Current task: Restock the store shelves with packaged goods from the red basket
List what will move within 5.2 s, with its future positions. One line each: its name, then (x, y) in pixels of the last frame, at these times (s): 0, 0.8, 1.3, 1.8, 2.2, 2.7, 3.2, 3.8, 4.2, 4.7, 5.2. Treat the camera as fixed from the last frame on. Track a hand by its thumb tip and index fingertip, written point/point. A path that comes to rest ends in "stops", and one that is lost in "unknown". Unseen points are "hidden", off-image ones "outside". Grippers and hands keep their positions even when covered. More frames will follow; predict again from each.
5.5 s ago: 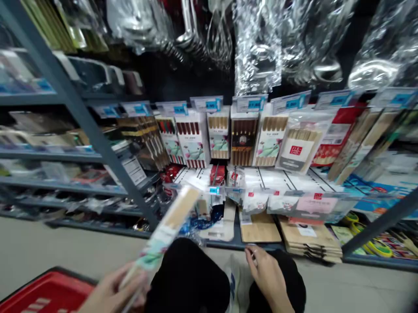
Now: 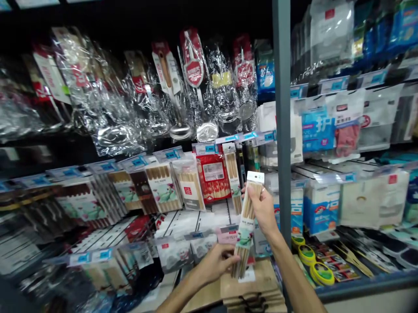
slim pack of wooden chopsticks: (248, 224) (241, 198) (242, 190) (238, 186) (235, 183) (233, 180) (227, 167) stops
left hand: (242, 256)/(241, 256) (233, 167)/(234, 167) (228, 149)/(229, 155) (227, 151)/(228, 157) (235, 177)/(233, 179) (230, 180)/(231, 181) (219, 153)/(225, 159) (224, 139)/(228, 152) (224, 144)/(228, 150) (221, 139)/(228, 150) (252, 138)/(252, 146)
right hand: (250, 186)/(246, 188) (235, 168)/(235, 165) (235, 148)/(233, 155) (233, 149)/(232, 157) (238, 178)/(238, 178) (240, 185)/(238, 186) (241, 153)/(239, 159) (234, 140)/(236, 150) (243, 138)/(243, 147) (243, 141)/(244, 147) (264, 134)/(258, 147)

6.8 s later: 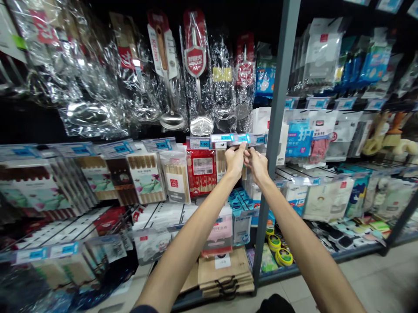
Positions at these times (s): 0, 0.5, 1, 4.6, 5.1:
left hand: (246, 138)/(244, 151) (221, 133)/(223, 150) (217, 134)/(220, 149) unknown
right hand: (249, 146)/(248, 154) (239, 135)/(234, 146) (243, 134)/(241, 146) unknown

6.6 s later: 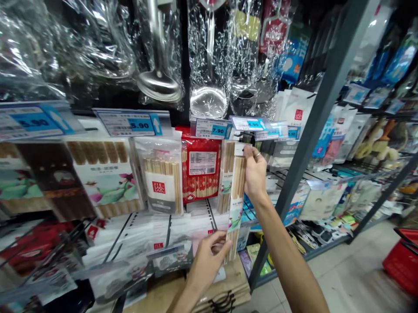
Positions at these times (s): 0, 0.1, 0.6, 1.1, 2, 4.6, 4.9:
slim pack of wooden chopsticks: (236, 200) (237, 198) (237, 191) (235, 188) (232, 183) hidden hidden
left hand: (232, 240)/(233, 240) (235, 242)/(235, 240) (236, 234)/(235, 243) (237, 230)/(237, 239) (226, 232)/(224, 223) unknown
right hand: (247, 145)/(242, 151) (248, 140)/(242, 147) (249, 127)/(243, 131) (241, 127)/(240, 135) (232, 195)/(236, 186) outside outside

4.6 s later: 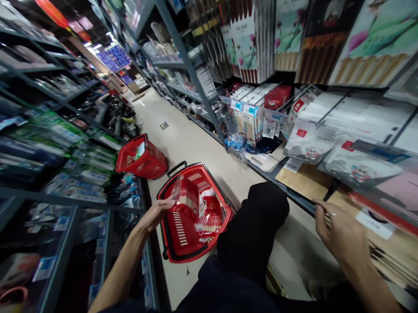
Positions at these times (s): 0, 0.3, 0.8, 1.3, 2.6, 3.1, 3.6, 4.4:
red bag of disposable chopsticks: (185, 198) (249, 214) outside outside hidden hidden hidden hidden
left hand: (176, 201)/(174, 205) (210, 217)/(209, 217) outside/(414, 213) (413, 179)/(406, 179) unknown
right hand: (315, 209)/(313, 199) (333, 224)/(293, 202) outside outside unknown

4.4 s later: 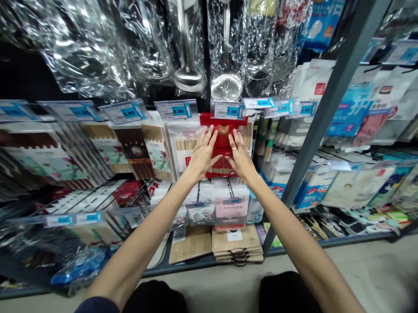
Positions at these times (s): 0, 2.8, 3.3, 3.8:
red bag of disposable chopsticks: hidden hidden (232, 204) (225, 164)
right hand: (229, 156)/(229, 133) (227, 244)/(222, 238) (246, 195)/(239, 188) (237, 153)/(249, 140)

